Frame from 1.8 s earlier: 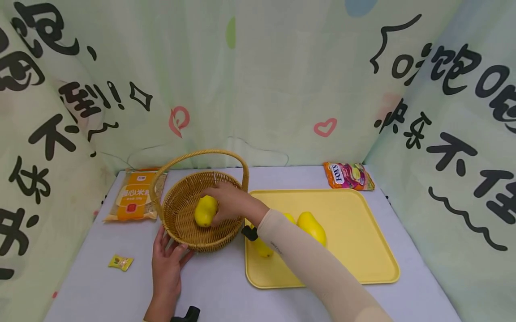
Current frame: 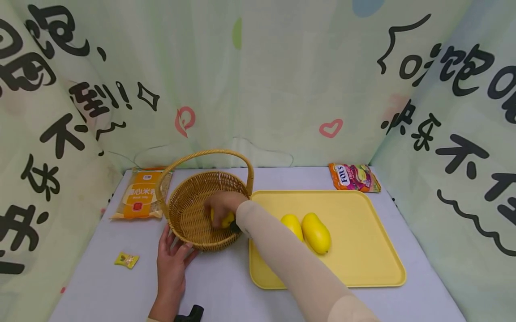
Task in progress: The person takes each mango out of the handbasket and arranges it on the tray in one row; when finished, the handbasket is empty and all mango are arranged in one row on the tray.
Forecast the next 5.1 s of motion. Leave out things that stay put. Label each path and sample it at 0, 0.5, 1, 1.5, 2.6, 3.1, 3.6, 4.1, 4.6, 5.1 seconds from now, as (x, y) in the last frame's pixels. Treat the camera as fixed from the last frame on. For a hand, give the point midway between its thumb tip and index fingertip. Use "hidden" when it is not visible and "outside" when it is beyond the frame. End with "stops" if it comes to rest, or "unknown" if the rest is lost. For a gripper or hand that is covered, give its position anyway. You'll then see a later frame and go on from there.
yellow mango: (223, 216) (217, 212) (212, 213) (217, 210) (290, 218) (331, 225) (353, 232) (351, 228) (342, 231) (341, 234)
right hand: (220, 219) (216, 213) (212, 213) (220, 211) (296, 219) (335, 226) (354, 232) (348, 231) (340, 237) (339, 235)

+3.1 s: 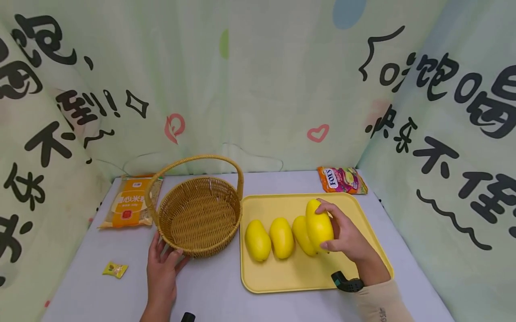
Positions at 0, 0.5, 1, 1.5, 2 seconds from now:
yellow mango: (319, 225) (341, 232) (339, 228) (332, 232) (330, 235)
right hand: (323, 227) (341, 232) (336, 232) (329, 238) (328, 236)

